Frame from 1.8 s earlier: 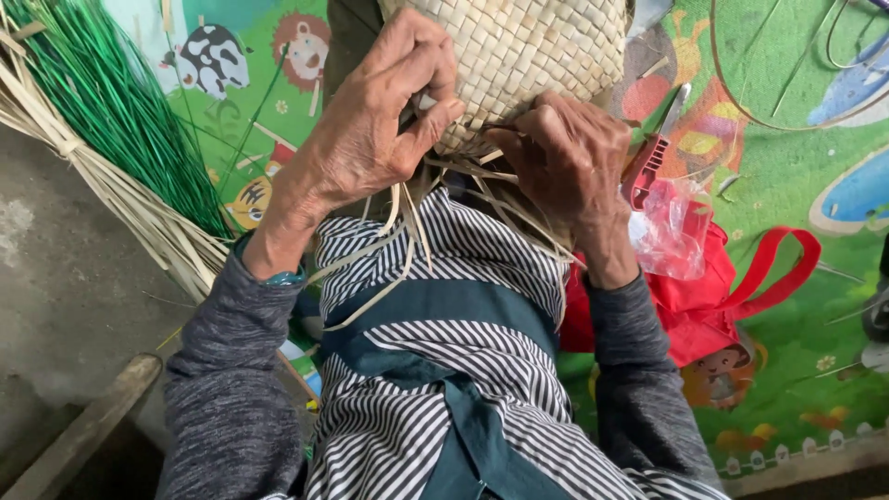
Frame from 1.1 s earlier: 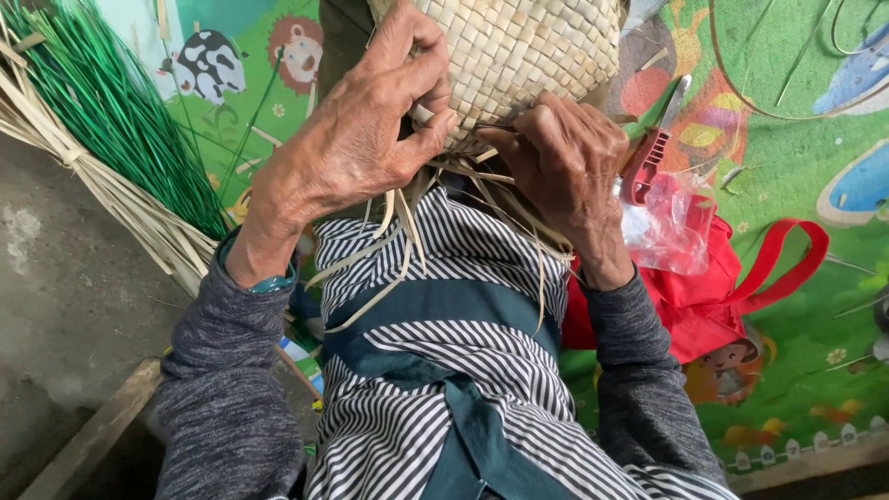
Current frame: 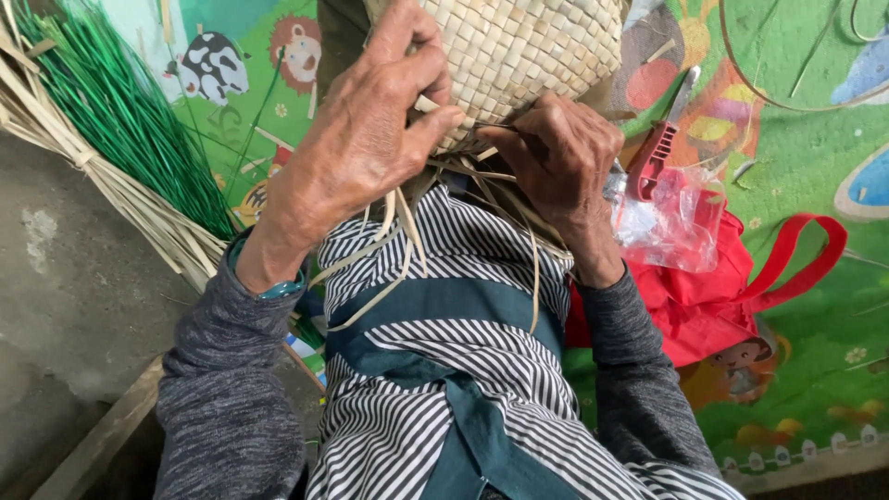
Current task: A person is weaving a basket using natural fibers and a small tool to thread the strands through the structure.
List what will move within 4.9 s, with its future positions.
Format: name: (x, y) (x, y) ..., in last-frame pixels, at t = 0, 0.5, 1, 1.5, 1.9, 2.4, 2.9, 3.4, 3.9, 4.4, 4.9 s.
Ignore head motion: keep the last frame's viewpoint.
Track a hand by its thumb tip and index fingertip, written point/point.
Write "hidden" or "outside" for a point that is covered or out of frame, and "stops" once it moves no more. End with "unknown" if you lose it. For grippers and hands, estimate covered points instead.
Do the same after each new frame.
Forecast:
woven fiber basket: (503, 53) (504, 59) (499, 59) (502, 61) (505, 58) (496, 62) (502, 63) (504, 63) (505, 65) (519, 66) (521, 69)
small metal threading tool: (497, 126) (515, 135) (531, 142) (520, 123) (516, 120) (502, 133) (503, 129) (499, 129) (488, 132) (493, 131) (496, 133)
left hand: (456, 120)/(427, 107) (461, 122)/(452, 110) (476, 124)/(462, 125) (469, 118)/(457, 115) (479, 116)/(468, 112) (481, 118)/(467, 116) (470, 104)/(459, 102) (462, 104)/(450, 95) (461, 101)/(446, 93) (467, 113)/(445, 120) (469, 122)/(450, 115)
right hand: (476, 130)/(522, 139) (560, 148)/(587, 169) (528, 153)/(535, 158) (517, 136)/(521, 140) (535, 141)/(533, 130) (526, 156)/(517, 129) (542, 150)/(520, 121) (514, 138)/(515, 129) (489, 141)/(503, 141) (512, 137)/(517, 128) (511, 142)/(526, 151)

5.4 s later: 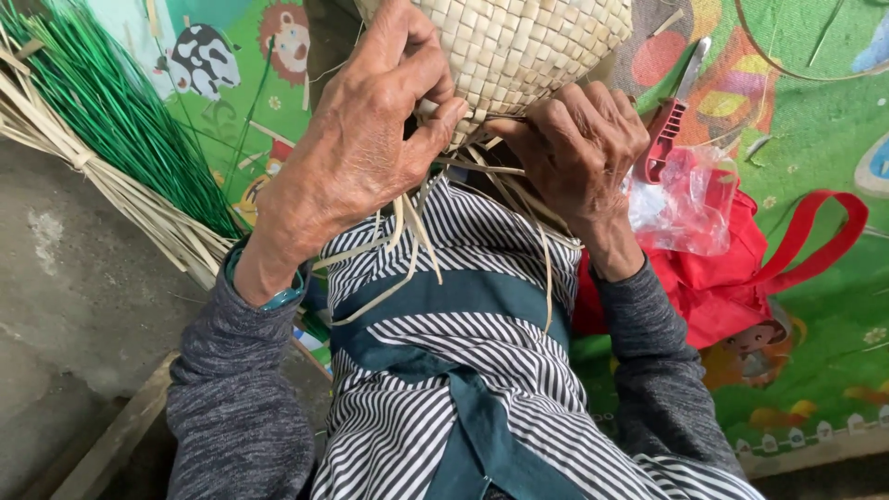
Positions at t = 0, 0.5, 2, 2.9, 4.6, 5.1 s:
woven fiber basket: (506, 47) (510, 46) (510, 52) (524, 36) outside outside
red-handled knife: (672, 111) (672, 111) (672, 111) (672, 111) (571, 222) (483, 100)
left hand: (457, 107)/(432, 104) (460, 106)/(437, 103) (483, 116)/(479, 95) (494, 119)/(523, 66) outside unknown
right hand: (484, 116)/(540, 127) (480, 117)/(541, 129) (492, 131)/(506, 121) (662, 118)/(692, 98) (604, 267)/(588, 233) (494, 139)/(460, 153)

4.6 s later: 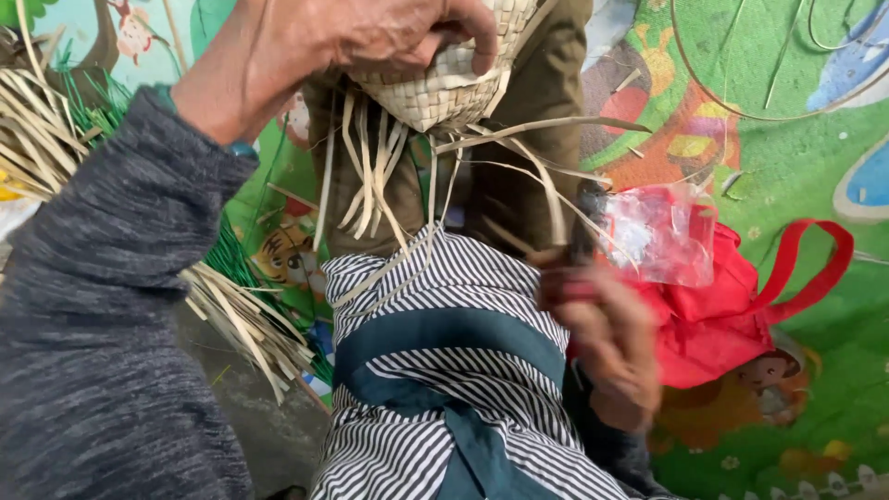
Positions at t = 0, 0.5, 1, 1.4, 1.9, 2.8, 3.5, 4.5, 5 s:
woven fiber basket: (444, 58) (423, 44) (401, 29) (384, 17) (384, 17) (384, 17) (384, 17) outside outside
red-handled knife: (545, 267) (465, 169) (463, 165) (467, 166) (475, 209) (686, 137) hidden (530, 153) hidden
right hand: (572, 302)/(557, 275) (477, 198)/(451, 210) (465, 191)/(448, 180) (468, 178)/(453, 195) (490, 176)/(481, 206) (680, 146)/(658, 142) (629, 159)/(665, 155) outside (598, 9)/outside

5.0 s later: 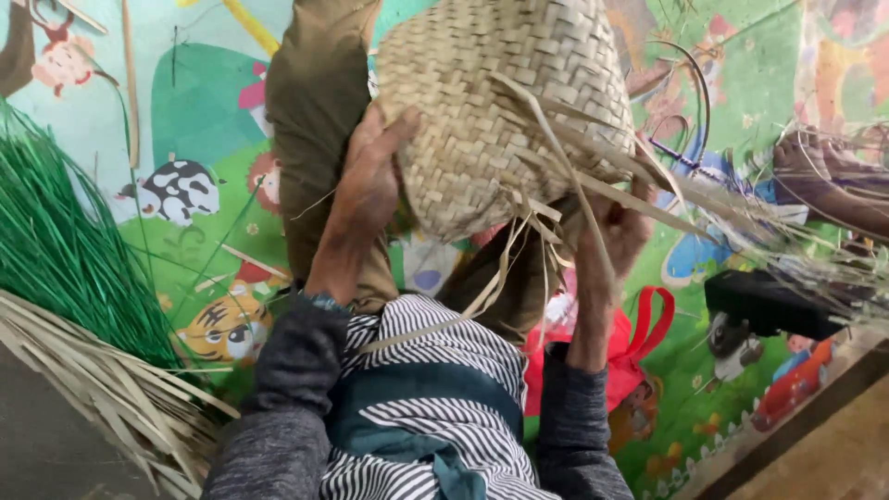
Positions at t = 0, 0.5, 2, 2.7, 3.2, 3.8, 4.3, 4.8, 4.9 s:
woven fiber basket: (503, 111) (454, 135) (461, 140) (473, 143) stops
small metal threading tool: hidden hidden (514, 177) (512, 175) (510, 197) (509, 180) (503, 169) stops
left hand: (416, 116)/(421, 87) (409, 148)/(375, 106) (443, 81)/(447, 97) (467, 116)/(449, 98) (507, 182)/(451, 92) (507, 190)/(450, 98) (506, 183)/(450, 98) (503, 179)/(452, 106) (502, 179)/(452, 108)
right hand: (593, 189)/(607, 166) (596, 263)/(581, 246) (539, 223)/(528, 192) (542, 216)/(526, 184) (540, 257)/(524, 210) (539, 233)/(521, 192) (539, 211)/(516, 176) (524, 198)/(518, 172) (530, 210)/(518, 170)

